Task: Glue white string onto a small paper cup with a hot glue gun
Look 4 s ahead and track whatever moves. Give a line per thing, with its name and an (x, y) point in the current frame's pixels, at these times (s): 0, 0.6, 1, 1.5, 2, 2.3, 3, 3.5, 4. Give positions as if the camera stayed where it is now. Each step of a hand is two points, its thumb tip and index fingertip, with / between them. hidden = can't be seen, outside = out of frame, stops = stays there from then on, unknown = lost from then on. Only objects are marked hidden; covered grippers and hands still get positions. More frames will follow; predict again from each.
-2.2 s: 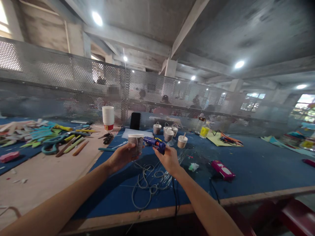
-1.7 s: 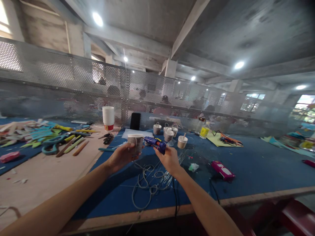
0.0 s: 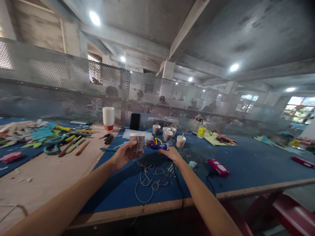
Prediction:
small string-wrapped paper cup: (137, 143) (139, 145) (140, 145) (142, 147) stops
blue hot glue gun: (159, 147) (163, 150) (165, 153) stops
left hand: (137, 143)/(142, 141) (140, 145)/(144, 141) (142, 146)/(146, 142) (142, 146)/(148, 143) (141, 146)/(148, 143) (141, 147)/(148, 143) (142, 147)/(150, 144) stops
right hand: (159, 151)/(166, 156) (148, 148)/(150, 148) (145, 149)/(146, 149) (151, 142)/(152, 144) stops

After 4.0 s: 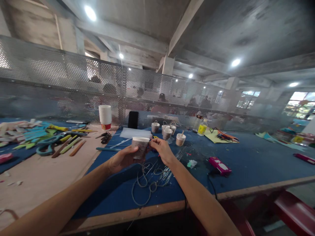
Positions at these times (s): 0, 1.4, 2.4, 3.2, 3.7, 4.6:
small string-wrapped paper cup: (140, 148) (140, 148) (139, 148) (135, 143) (136, 143) (138, 146)
blue hot glue gun: (163, 153) (163, 153) (163, 153) (163, 153) (161, 151) (164, 143)
left hand: (139, 147)/(147, 145) (144, 151)/(148, 146) (145, 150)/(147, 146) (134, 143)/(140, 140) (135, 144)/(142, 141) (137, 146)/(143, 143)
right hand: (149, 142)/(150, 144) (147, 143)/(149, 145) (147, 144)/(149, 144) (163, 149)/(167, 151) (163, 153)/(168, 158) (158, 149)/(157, 149)

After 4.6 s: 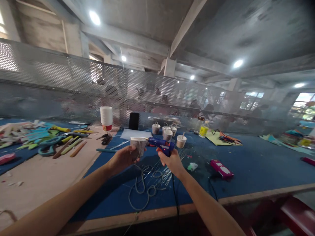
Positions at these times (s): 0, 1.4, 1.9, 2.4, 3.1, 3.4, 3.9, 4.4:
blue hot glue gun: (163, 145) (157, 151) (157, 151) (157, 151) (159, 150) stops
right hand: (158, 151)/(156, 151) (155, 157)/(159, 157) (155, 156)/(160, 157) (155, 156)/(160, 157) (157, 154)/(162, 157) stops

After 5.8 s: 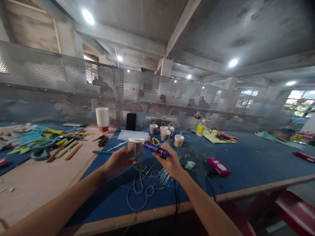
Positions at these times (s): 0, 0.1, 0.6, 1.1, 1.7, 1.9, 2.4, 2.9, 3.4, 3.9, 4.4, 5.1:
small string-wrapped paper cup: (135, 148) (135, 148) (133, 147) (132, 146) (132, 146) (132, 147) (133, 146) (130, 143) (133, 146) (133, 146) stops
blue hot glue gun: (157, 150) (158, 150) (162, 142) (163, 148) (163, 159) stops
right hand: (155, 154)/(159, 155) (155, 154)/(159, 155) (158, 149)/(158, 150) (161, 151)/(164, 156) (190, 142)/(185, 147) (214, 199)/(203, 210) (154, 186)/(153, 190) (135, 147)/(138, 147) (143, 141)/(145, 142) stops

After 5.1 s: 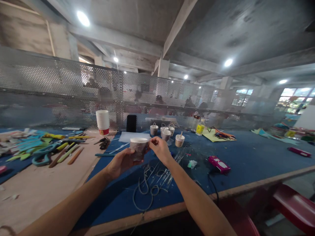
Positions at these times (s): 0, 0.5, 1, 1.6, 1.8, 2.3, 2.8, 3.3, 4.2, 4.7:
small string-wrapped paper cup: (138, 149) (138, 150) (139, 148) (138, 149) (139, 149) (139, 149) (139, 150) (130, 142) (119, 137) (118, 137)
long white string: (145, 182) (145, 182) (145, 182) (146, 182) (146, 182) (146, 181) (146, 182) (153, 178) (160, 180) (161, 183)
left hand: (136, 150)/(145, 145) (135, 152)/(144, 146) (137, 150)/(144, 147) (140, 150)/(145, 145) (140, 150)/(145, 147) (140, 150)/(146, 148) (140, 150)/(146, 148) (129, 142)/(137, 140) (115, 134)/(128, 136) (117, 136)/(127, 138)
right hand: (147, 142)/(149, 144) (147, 144)/(148, 145) (148, 142)/(149, 143) (147, 143)/(147, 145) (148, 142)/(148, 144) (148, 142)/(149, 144) (148, 141)/(149, 143) (152, 138)/(147, 146) (177, 129)/(170, 133) (182, 128)/(172, 133)

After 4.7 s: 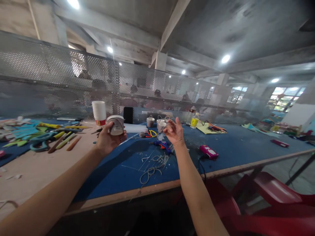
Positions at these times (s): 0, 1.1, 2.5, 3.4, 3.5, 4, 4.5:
small string-wrapped paper cup: (116, 125) (130, 147) (133, 146) (109, 134) (103, 133) (118, 134) (131, 135)
blue hot glue gun: (163, 146) (163, 146) (162, 147) (181, 128) (182, 127) (172, 124) (154, 128)
long white string: (156, 165) (154, 165) (153, 165) (156, 167) (155, 166) (151, 166) (148, 168)
left hand: (114, 124)/(124, 127) (135, 149)/(134, 145) (135, 150)/(129, 142) (110, 132)/(115, 132) (102, 130)/(110, 129) (120, 134)/(124, 130) (132, 134)/(137, 133)
right hand: (176, 117)/(167, 123) (170, 141)/(171, 144) (165, 146)/(169, 150) (181, 131)/(183, 131) (181, 130)/(184, 131) (170, 128)/(171, 130) (150, 133)/(151, 136)

